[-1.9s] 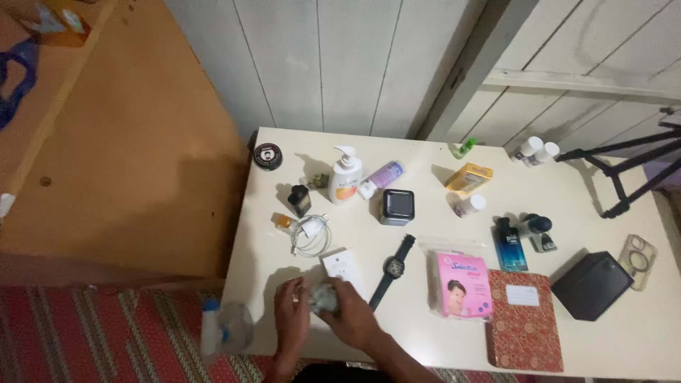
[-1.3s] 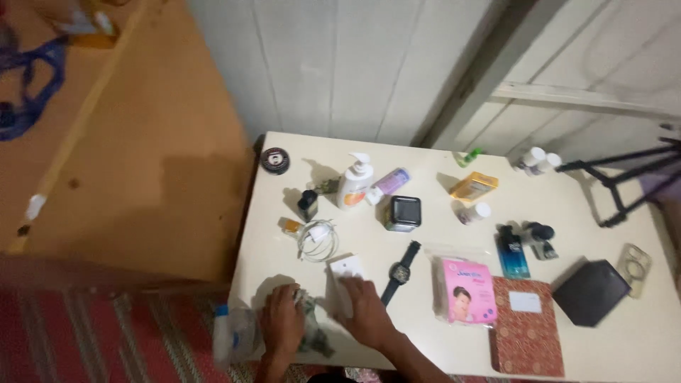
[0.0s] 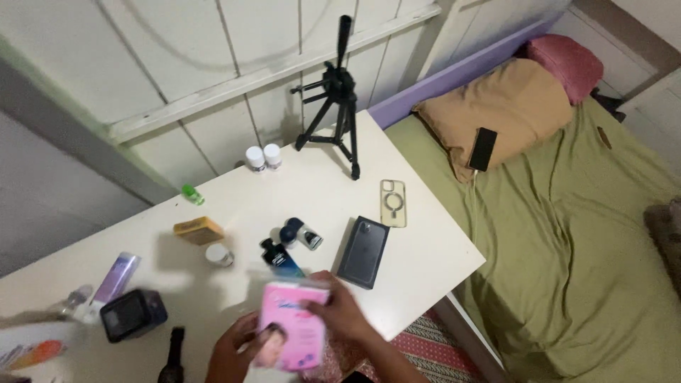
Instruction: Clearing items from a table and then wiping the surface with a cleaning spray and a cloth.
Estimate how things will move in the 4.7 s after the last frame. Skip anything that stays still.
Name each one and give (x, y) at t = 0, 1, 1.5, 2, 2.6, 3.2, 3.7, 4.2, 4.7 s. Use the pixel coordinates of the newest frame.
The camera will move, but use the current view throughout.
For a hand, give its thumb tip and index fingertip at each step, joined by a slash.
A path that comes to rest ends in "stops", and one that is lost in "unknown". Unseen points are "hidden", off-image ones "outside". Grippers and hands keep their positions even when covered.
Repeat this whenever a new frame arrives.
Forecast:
pink cotton pad pack: (292, 324) (431, 251) (440, 241) (440, 241) (440, 241) (429, 248) (432, 255) stops
black phone box: (363, 252) (380, 246) (373, 200) (409, 187) (408, 196) (417, 177) (405, 178) stops
clear phone case: (393, 202) (393, 202) (396, 194) (445, 182) (413, 183) (411, 172) stops
dark-capped roll-on deodorant: (304, 233) (304, 233) (304, 233) (304, 233) (304, 233) (304, 233) (304, 233) (336, 222) (441, 199)
left hand: (263, 335)/(260, 315) (402, 259)/(363, 214) (387, 214)/(359, 169) (418, 208)/(397, 163) (407, 233)/(383, 187) (406, 210)/(397, 170) (324, 318)/(320, 310) (306, 256)/(282, 229) (300, 243)/(288, 222)
right hand: (303, 304)/(308, 286) (434, 249)/(461, 236) (383, 204)/(412, 179) (433, 182)/(469, 177) (396, 191)/(428, 179) (419, 265)/(440, 240) (320, 248)/(327, 217) (332, 234)/(338, 215) (429, 202)/(444, 193)

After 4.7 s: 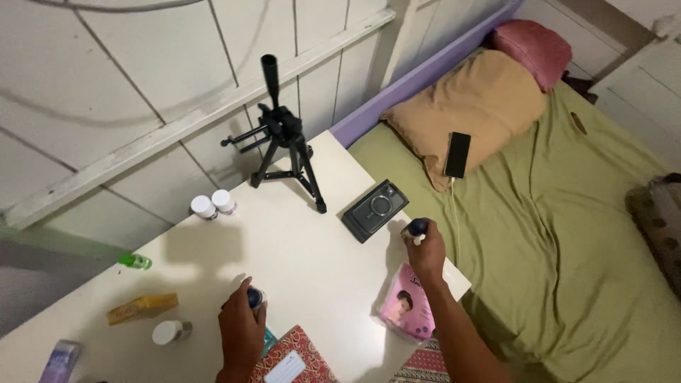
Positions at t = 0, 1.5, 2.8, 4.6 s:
dark-capped roll-on deodorant: (253, 299) (393, 240) stops
blue perfume bottle: (266, 338) (249, 326) (331, 280) (366, 175)
left hand: (264, 303)/(248, 280) (264, 325)/(234, 306) (338, 316)/(310, 273) unknown
right hand: (404, 234)/(418, 223) (387, 249)/(398, 229) (323, 272)/(334, 251) (257, 245)/(256, 223)

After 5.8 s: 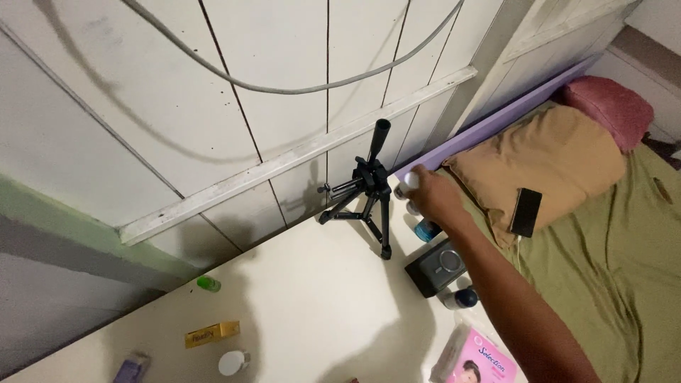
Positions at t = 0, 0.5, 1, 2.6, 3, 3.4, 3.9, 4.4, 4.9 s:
pair of white pill bottles: (410, 189) (401, 194) (405, 207) stops
small yellow box: (212, 334) (212, 334) (212, 334) (455, 315) (457, 314) (457, 320) stops
white pill bottle: (233, 363) (233, 363) (233, 363) (233, 363) (232, 360) (302, 362) (396, 285) (400, 265) (403, 248)
right hand: (407, 200)/(412, 173) (399, 206)/(404, 186) (412, 200)/(419, 175) (461, 327)/(470, 316) (457, 338)/(479, 314) outside/(359, 349) (387, 298)/(389, 274) (403, 249)/(409, 223) (386, 261)/(396, 239)

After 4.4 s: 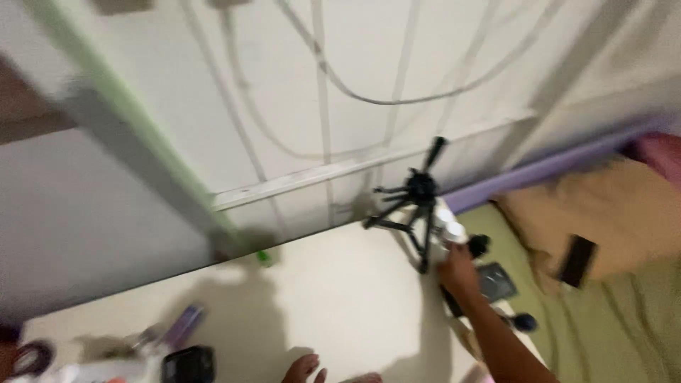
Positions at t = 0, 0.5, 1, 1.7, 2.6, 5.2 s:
white pill bottle: (432, 277) (436, 263) (444, 261) stops
small green bottle: (263, 257) (263, 257) (264, 254) (431, 291) hidden (434, 244)
black square watch case: (188, 365) (188, 365) (188, 365) (188, 365) (188, 365) (433, 328)
left hand: (324, 364)/(315, 353) (294, 364)/(282, 347) (309, 382)/(293, 355) outside/(284, 351) outside/(283, 353) unknown
right hand: (440, 265)/(448, 242) (422, 271)/(434, 252) (264, 270)/(259, 246) (424, 292)/(425, 286) (441, 242)/(440, 238) (421, 352)/(455, 323)

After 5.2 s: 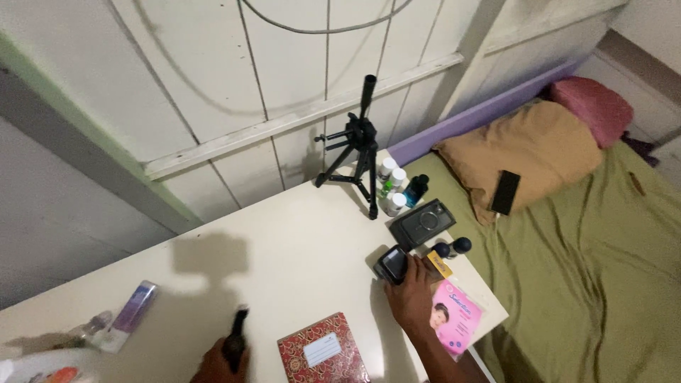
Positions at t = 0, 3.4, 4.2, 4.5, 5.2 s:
pink cotton pad pack: (452, 316) (452, 316) (452, 316) (452, 316) (466, 323)
red patterned notebook: (323, 353) (292, 321) (318, 264) (355, 336) (513, 375)
right hand: (384, 286)/(411, 255) (316, 304)/(326, 296) (345, 251)/(346, 252) (386, 317)/(382, 325) outside

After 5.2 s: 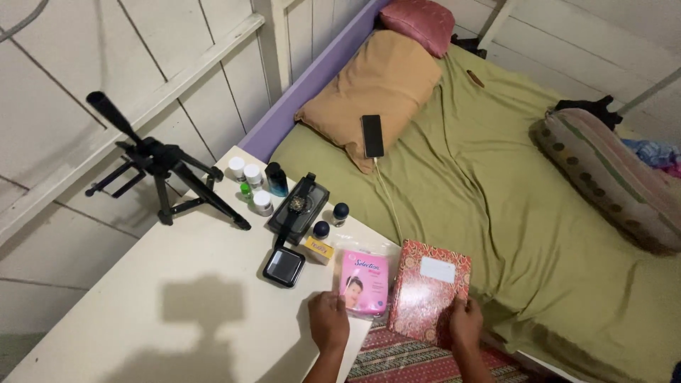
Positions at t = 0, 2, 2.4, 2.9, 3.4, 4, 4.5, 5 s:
pink cotton pad pack: (364, 282) (369, 265) stops
red patterned notebook: (430, 293) (358, 268) stops
purple tube with white cap: outside outside outside outside (265, 339) (314, 275) stops
small white box: hidden outside outside outside outside (230, 309) (247, 251) (266, 230)
left hand: (343, 298)/(335, 297) outside outside unknown
right hand: (462, 294)/(459, 299) (256, 374)/(253, 366) outside outside (257, 359)/(257, 331) (308, 287)/(310, 265) (324, 299)/(335, 270) (349, 305)/(360, 282)

